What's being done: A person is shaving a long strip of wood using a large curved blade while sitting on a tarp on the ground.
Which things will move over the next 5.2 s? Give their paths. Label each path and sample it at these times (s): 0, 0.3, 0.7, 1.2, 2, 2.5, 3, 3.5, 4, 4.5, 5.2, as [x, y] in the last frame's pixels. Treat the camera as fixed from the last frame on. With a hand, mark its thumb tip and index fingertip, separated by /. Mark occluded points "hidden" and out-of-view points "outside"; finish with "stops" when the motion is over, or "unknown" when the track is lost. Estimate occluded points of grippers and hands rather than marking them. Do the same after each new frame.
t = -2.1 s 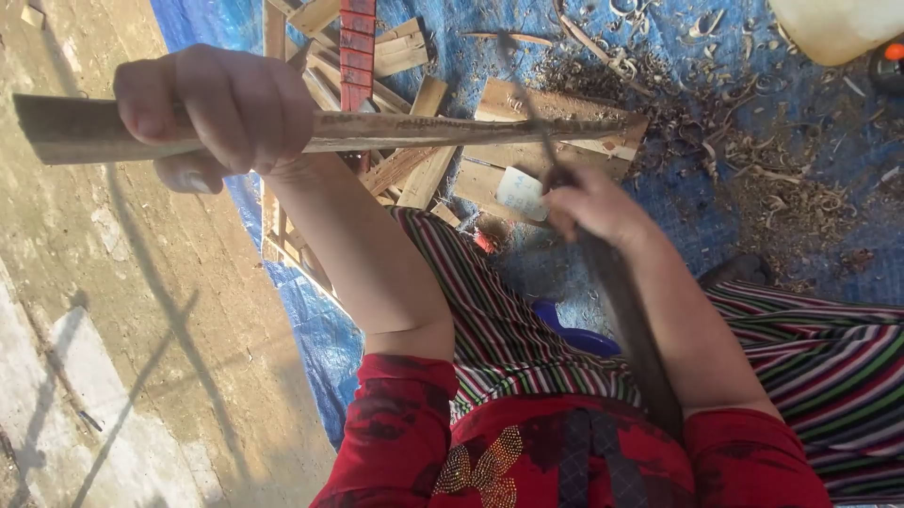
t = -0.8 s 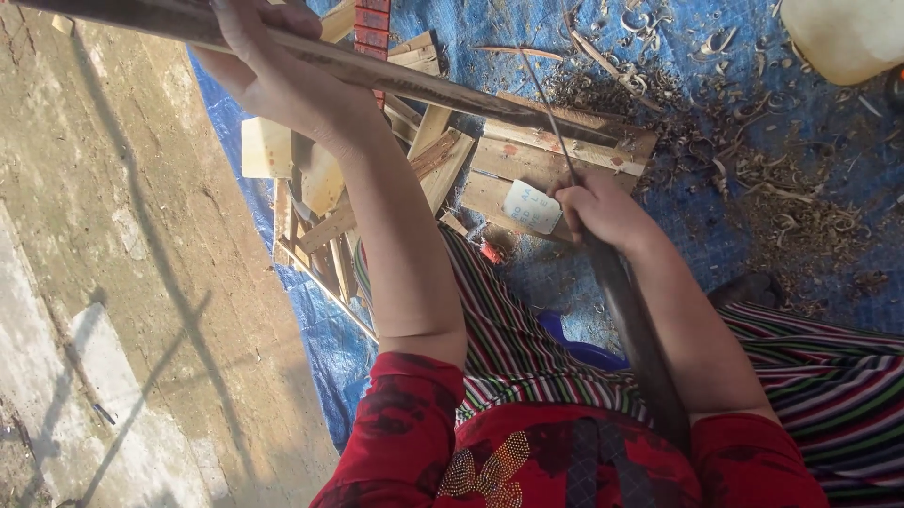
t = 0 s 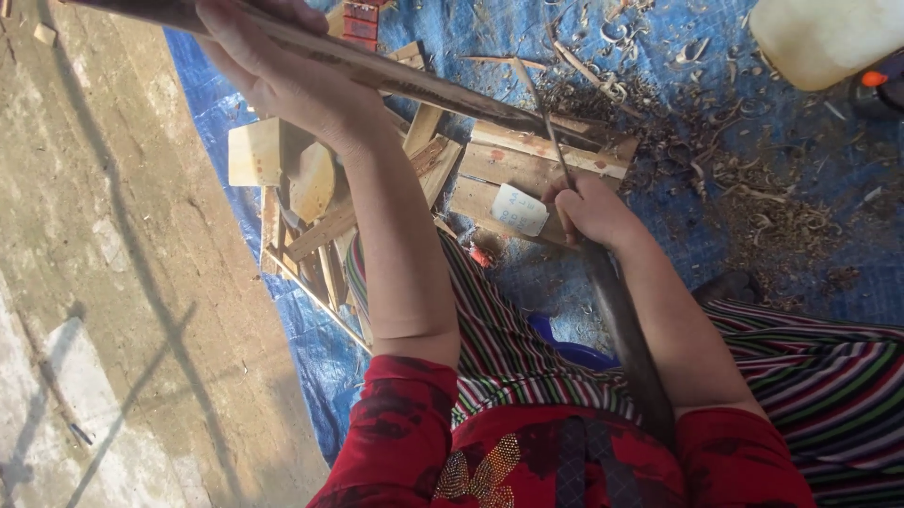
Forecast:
long dark wooden strip: [360, 65] [392, 64] [400, 68] [380, 66] [364, 54] [371, 54] [365, 57] [355, 61] [382, 63] [397, 60] [347, 36]
large curved blade with long dark handle: [593, 253] [596, 265] [605, 265] [599, 253] [597, 260] [597, 250] [593, 264] [600, 256] [590, 258] [624, 247] [629, 233]
left hand: [206, 32]/outside [215, 23]/outside [227, 27]/outside [227, 19]/outside [207, 9]/outside [202, 17]/outside [190, 30]/outside [193, 37]/outside [296, 6]/outside [276, 3]/outside outside
right hand: [569, 203]/[547, 202] [561, 210]/[534, 210] [569, 207]/[544, 206] [570, 200]/[551, 197] [556, 205]/[535, 202] [560, 193]/[542, 192] [550, 208]/[529, 207] [563, 202]/[546, 201] [547, 212]/[534, 212] [588, 186]/[581, 190] [615, 167]/[605, 165]

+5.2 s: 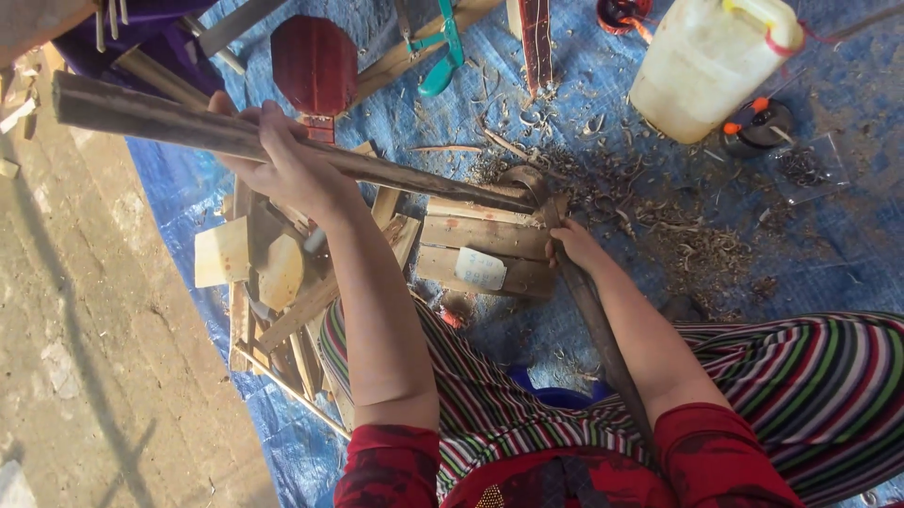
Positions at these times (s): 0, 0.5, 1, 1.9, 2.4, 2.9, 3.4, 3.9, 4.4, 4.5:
long dark wooden strip: [311, 154] [316, 160] [297, 189] [308, 181] [311, 188] [312, 181] [313, 179] [322, 178] [316, 177] [310, 182]
large curved blade with long dark handle: [581, 286] [576, 281] [585, 290] [580, 290] [562, 293] [576, 286] [572, 287] [553, 298] [588, 295] [593, 295]
left hand: [264, 115]/[212, 99] [267, 109]/[237, 104] [181, 162]/[157, 151] [230, 156]/[207, 149] [234, 158]/[185, 136] [258, 155]/[235, 149] [243, 151]/[205, 134] [261, 150]/[201, 133] [252, 152]/[255, 168] [253, 154]/[207, 136]
right hand: [555, 231]/[547, 231] [549, 225]/[549, 219] [548, 226]/[546, 236] [542, 231]/[542, 239] [521, 233]/[519, 243] [539, 230]/[537, 239] [531, 228]/[528, 238] [503, 240]/[505, 248] [549, 235]/[546, 245] [559, 232]/[555, 242]

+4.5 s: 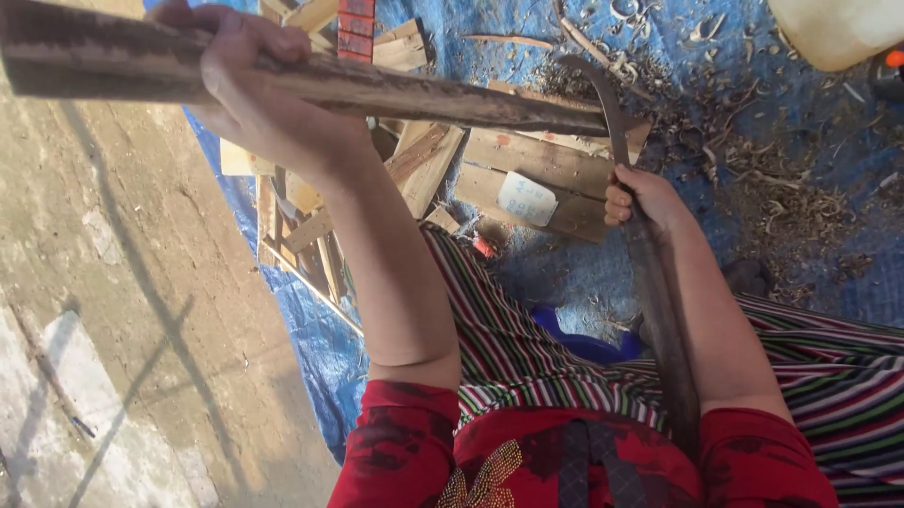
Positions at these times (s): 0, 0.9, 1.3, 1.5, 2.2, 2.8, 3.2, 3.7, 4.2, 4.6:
long dark wooden strip: [325, 82] [329, 76] [348, 67] [335, 79] [331, 74] [336, 81] [317, 91] [320, 83] [314, 85] [321, 64]
large curved blade with long dark handle: [643, 244] [631, 241] [613, 241] [629, 238] [627, 238] [617, 234] [628, 235] [598, 235] [637, 232] [634, 220]
left hand: [248, 35]/[181, 1] [252, 50]/[257, 69] [264, 25]/[259, 43] [259, 42]/[273, 54] [264, 31]/outside [200, 33]/[163, 6] [136, 78]/[153, 37] [141, 76]/[137, 44] [140, 80]/[147, 48] [153, 79]/[143, 41]
right hand: [620, 165]/[613, 177] [602, 163]/[594, 176] [582, 164]/[577, 175] [603, 165]/[598, 177] [597, 162]/[596, 173] [578, 158]/[576, 170] [599, 159]/[598, 170] [562, 159]/[561, 169] [608, 155]/[607, 167] [595, 150]/[594, 162]

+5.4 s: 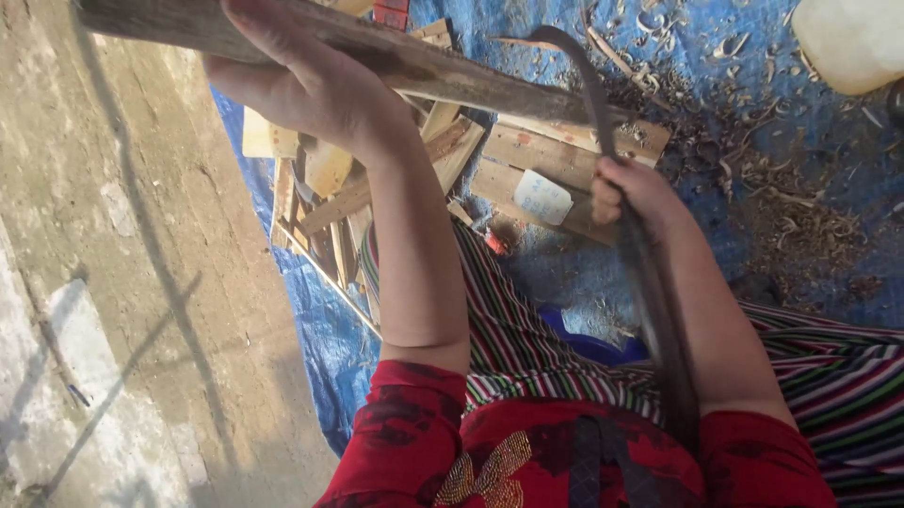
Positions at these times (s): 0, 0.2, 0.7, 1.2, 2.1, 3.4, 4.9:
long dark wooden strip: [367, 51] [358, 42] [366, 54] [360, 50] [361, 51] [344, 47] [358, 55]
large curved blade with long dark handle: [636, 238] [637, 231] [646, 237] [622, 243] [633, 242] [611, 248] [614, 256]
left hand: [243, 29]/[212, 4] [233, 20]/outside [243, 35]/[224, 8] [246, 39]/[226, 11] [243, 47]/[268, 25] [242, 59]/[222, 12] [246, 53]/[215, 12]
right hand: [600, 159]/[599, 168] [604, 154]/[603, 164] [621, 163]/[618, 175] [586, 164]/[583, 175] [598, 159]/[594, 168] [570, 169]/[569, 179] [591, 181]/[593, 184]

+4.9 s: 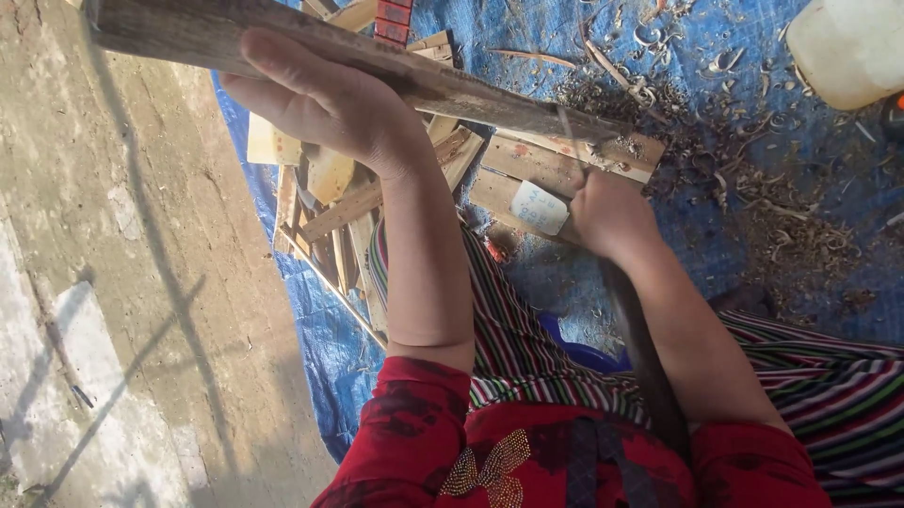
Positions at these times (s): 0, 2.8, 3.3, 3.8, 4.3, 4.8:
long dark wooden strip: [367, 65] hidden [435, 52] [394, 22] [401, 13] [385, 13]
large curved blade with long dark handle: [609, 265] [629, 250] [606, 270] [612, 266] [616, 258] [630, 258]
right hand: [586, 192]/[588, 195] [589, 170]/[595, 178] [579, 188]/[589, 209] [589, 185]/[598, 200] [596, 177]/[604, 190] [613, 192]/[620, 201]

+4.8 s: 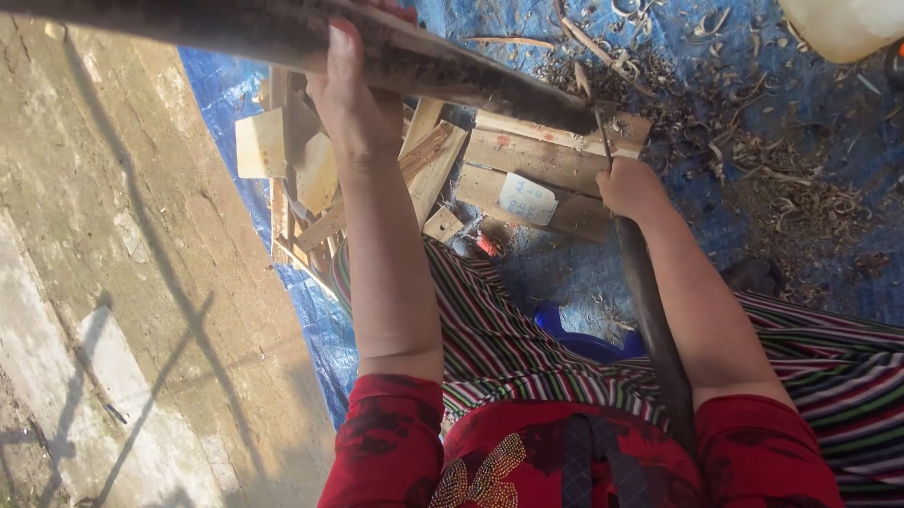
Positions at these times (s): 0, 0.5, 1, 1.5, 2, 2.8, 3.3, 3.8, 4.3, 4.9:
long dark wooden strip: [318, 38] [412, 93] [381, 88] [366, 86] [387, 74] [347, 74] [327, 73] [337, 74] [334, 67] [407, 70]
large curved blade with long dark handle: [631, 241] [616, 254] [562, 274] [584, 264] [580, 262] [611, 246] [609, 253] [614, 253] [607, 255] [591, 270]
left hand: [341, 31]/[361, 3] [292, 33]/[262, 12] [324, 46]/[275, 15] [322, 58]/[304, 40] [307, 35]/outside [321, 43]/[298, 19] [305, 49]/[288, 22] [292, 41]/[272, 13] [278, 27]/[261, 2] [369, 29]/[391, 24]
right hand: [606, 175]/[615, 183] [580, 182]/[588, 192] [513, 211]/[511, 197] [540, 192]/[535, 194] [532, 192]/[530, 189] [577, 183]/[583, 204] [574, 195]/[574, 211] [579, 184]/[593, 193] [579, 194]/[581, 197] [541, 200]/[531, 190]

